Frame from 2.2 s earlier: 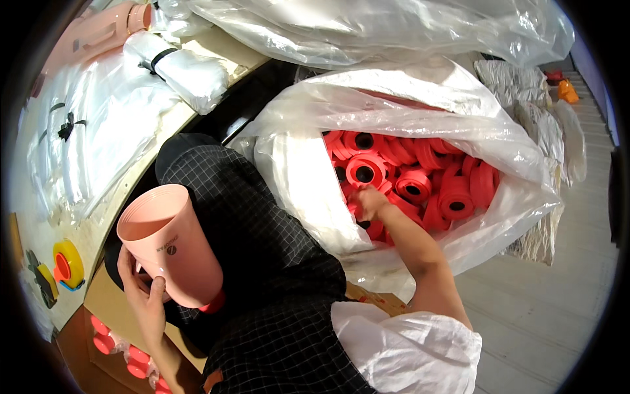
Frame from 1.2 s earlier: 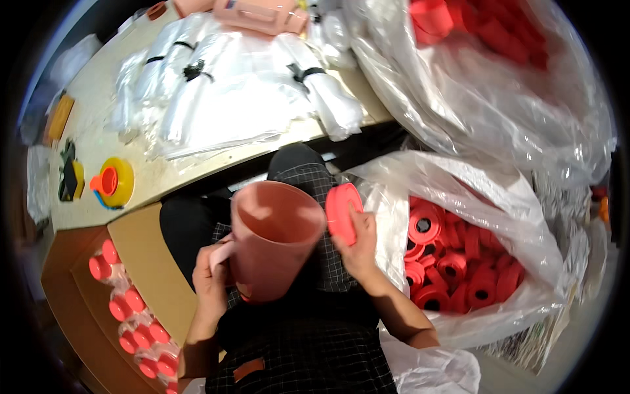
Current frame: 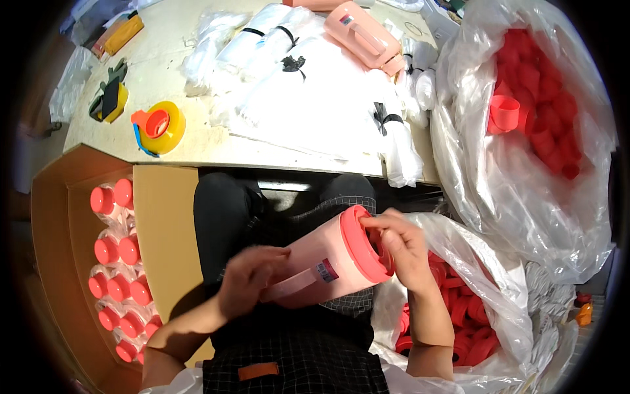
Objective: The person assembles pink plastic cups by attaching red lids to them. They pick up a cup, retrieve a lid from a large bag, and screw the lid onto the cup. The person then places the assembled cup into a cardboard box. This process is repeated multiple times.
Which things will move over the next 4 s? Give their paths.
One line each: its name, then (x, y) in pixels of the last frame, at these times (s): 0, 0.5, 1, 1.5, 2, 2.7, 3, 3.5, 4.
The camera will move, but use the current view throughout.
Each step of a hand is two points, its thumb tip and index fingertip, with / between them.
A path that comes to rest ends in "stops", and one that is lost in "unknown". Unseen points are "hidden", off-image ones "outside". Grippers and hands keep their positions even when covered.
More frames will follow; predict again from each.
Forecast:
pink plastic cup with handle: (315, 266) (305, 257) (302, 259) (302, 259) (257, 250) (97, 250) (97, 252) (95, 250) (92, 248)
red ring-shaped lid: (366, 243) (364, 239) (368, 231) (368, 231) (259, 194) hidden hidden hidden hidden
clear plastic bag: hidden (336, 118) (363, 133) (374, 184) (264, 225) hidden hidden hidden hidden
pink plastic cup with handle: (362, 36) (362, 36) (362, 36) (362, 36) (362, 36) (362, 36) (364, 41) (279, 195) (289, 227)
left hand: (271, 264)/(286, 257) (335, 133)/(334, 130) (350, 147)/(355, 160) (326, 185)/(330, 171) (230, 278)/(216, 261) (106, 271)/(109, 274) (104, 269)/(97, 264) (235, 206)/(239, 190) (231, 223)/(244, 216)
right hand: (372, 236)/(368, 211) (350, 233)/(348, 202) (369, 174)/(369, 171) (410, 200)/(408, 201) (286, 291)/(285, 264) (272, 218)/(270, 201) (386, 51)/(406, 48) (324, 174)/(324, 157) (477, 160)/(487, 144)

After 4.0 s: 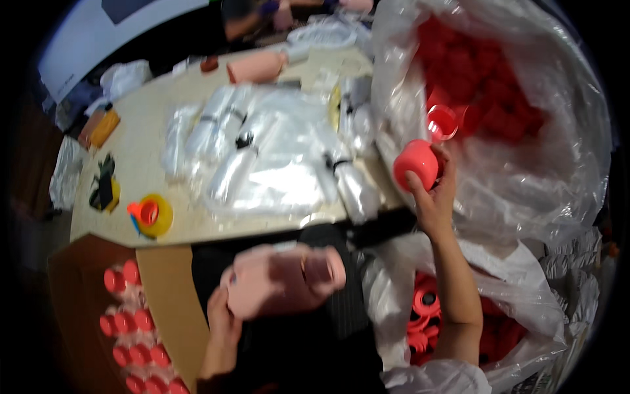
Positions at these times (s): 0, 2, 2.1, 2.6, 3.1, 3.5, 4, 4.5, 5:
pink plastic cup with handle: (278, 281) (291, 312) (290, 313) (300, 322) (289, 304) (290, 292) (290, 292) (280, 294) (94, 288)
red cup-shaped cap: (417, 165) hidden hidden (241, 331) (245, 313) hidden hidden hidden (111, 318)
red ring-shaped lid: hidden (316, 287) (315, 288) (335, 302) (327, 281) (330, 262) (330, 262) (292, 269) hidden
clear plastic bag: hidden hidden hidden hidden hidden (305, 179) (312, 201) (310, 262) (94, 285)
left hand: (224, 286)/(234, 279) (261, 333)/(268, 314) (263, 333)/(269, 314) (281, 351)/(281, 331) (290, 233)/(287, 234) (286, 174)/(286, 181) (291, 224)/(293, 219) (267, 317)/(245, 287) (114, 329)/(116, 326)
right hand: (419, 172)/(426, 152) (327, 325)/(323, 286) (327, 325)/(324, 286) (376, 223)/(348, 239) (316, 251)/(310, 264) (318, 229)/(314, 228) (351, 228)/(356, 228) (317, 307)/(321, 295) (177, 359)/(147, 332)

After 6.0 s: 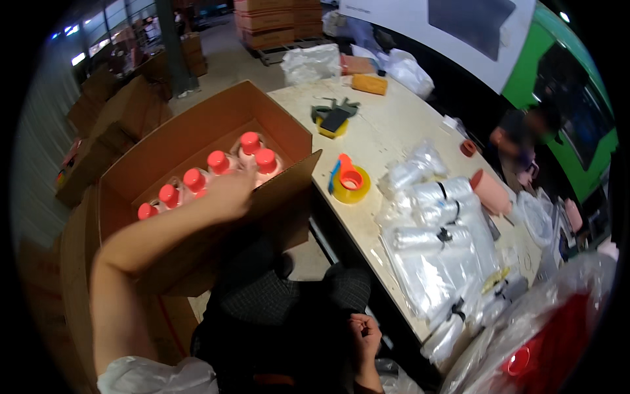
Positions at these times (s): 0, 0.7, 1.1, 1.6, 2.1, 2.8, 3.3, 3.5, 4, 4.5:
cardboard box of pink cups: (207, 187) (178, 207) (175, 217) (192, 228) (195, 212) (200, 218) (201, 223) (201, 226) (206, 222) (213, 230)
left hand: (244, 206)/(254, 183) (201, 290)/(210, 283) (200, 163)/(192, 152) (156, 240)/(145, 227) (208, 211)/(200, 202) (227, 263)/(219, 251) (229, 243)/(220, 231) (230, 248)/(222, 237) (233, 222)/(227, 211) (226, 231)/(214, 216)
right hand: (350, 322)/(351, 316) (230, 225)/(227, 193) (211, 204)/(212, 175) (165, 212)/(158, 184) (198, 245)/(188, 236) (223, 237)/(232, 226) (216, 216)/(218, 217) (232, 234)/(234, 235) (247, 220)/(249, 220) (225, 246)/(219, 215)

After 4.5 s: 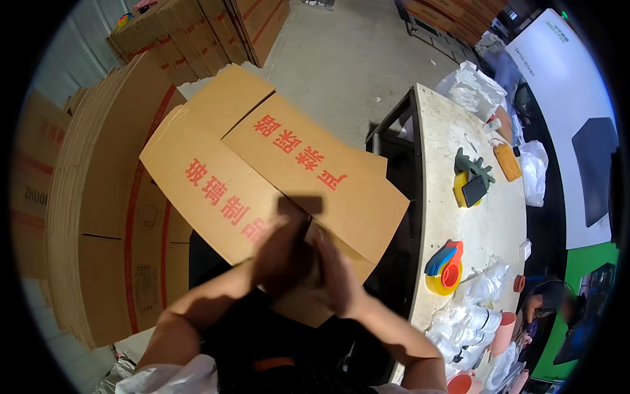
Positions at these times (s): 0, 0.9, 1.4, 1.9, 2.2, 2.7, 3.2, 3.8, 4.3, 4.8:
cardboard box of pink cups: (271, 187) (306, 125) (359, 44) stops
empty cardboard box: hidden hidden hidden (146, 193) (168, 177) (141, 77) (338, 45) (372, 83) (324, 129) (322, 121)
left hand: (302, 242)/(297, 214) (284, 15)/(264, 26) (192, 105)/(182, 82) (120, 249)/(104, 237) (117, 264)/(114, 262) (54, 90)/(53, 82) (220, 10)/outside (202, 118)/(226, 91) (259, 55)/(254, 26) (180, 194)/(207, 187)
right hand: (302, 287)/(313, 237) (365, 195)/(350, 186) (325, 114)/(307, 107) (124, 183)/(146, 176) (145, 218)/(161, 199) (194, 54)/(195, 55) (510, 117)/(538, 85) (524, 252)/(542, 243) (337, 187)/(371, 168) (367, 121)/(402, 85)

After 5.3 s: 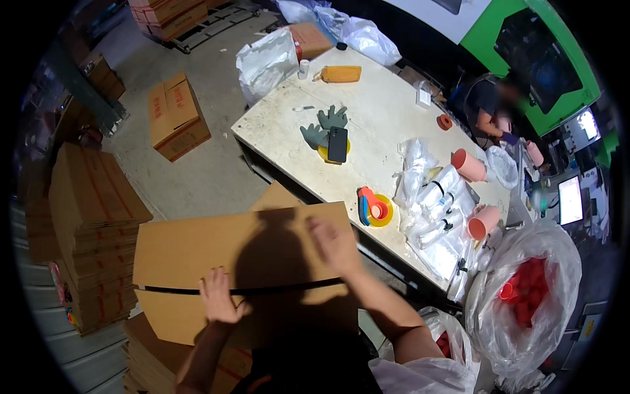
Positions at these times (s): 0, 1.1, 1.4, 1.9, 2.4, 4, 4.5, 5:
empty cardboard box: (246, 276) (239, 273) (232, 275) (229, 274) (229, 274) (248, 261) (202, 293) (213, 240)
blue and orange tape dispenser: (374, 208) (254, 294) (259, 288) (249, 290) (163, 288) (389, 209) (377, 212) (377, 212)
left hand: (243, 298)/(224, 273) (237, 304)/(223, 287) (229, 296)/(219, 283) (228, 277)/(237, 283) (154, 279)/(156, 282) (164, 263)/(161, 273) (139, 348)/(146, 347) (170, 346)/(184, 331)
right hand: (320, 233)/(320, 230) (266, 296)/(262, 277) (266, 285)/(262, 272) (262, 290)/(255, 275) (173, 286)/(166, 272) (377, 224)/(379, 218) (316, 261)/(325, 251) (360, 258)/(340, 260)

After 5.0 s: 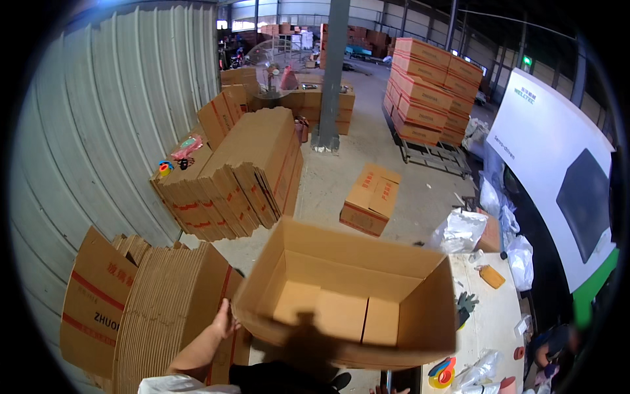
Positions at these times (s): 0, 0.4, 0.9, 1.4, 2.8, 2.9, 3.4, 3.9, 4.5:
empty cardboard box: (345, 294) (352, 310) (347, 324) (364, 328) (350, 323) stops
left hand: (225, 298)/(244, 306) (256, 338)/(253, 329) (352, 377)/(349, 368) (358, 379)/(362, 368) (447, 392)/(445, 390) (454, 390)/(452, 388) (443, 371)/(440, 363) (344, 365)/(320, 362) (501, 228)/(493, 227)
right hand: (408, 389)/(391, 381) (371, 362)/(372, 360) (372, 381)/(368, 381) outside outside outside outside outside outside

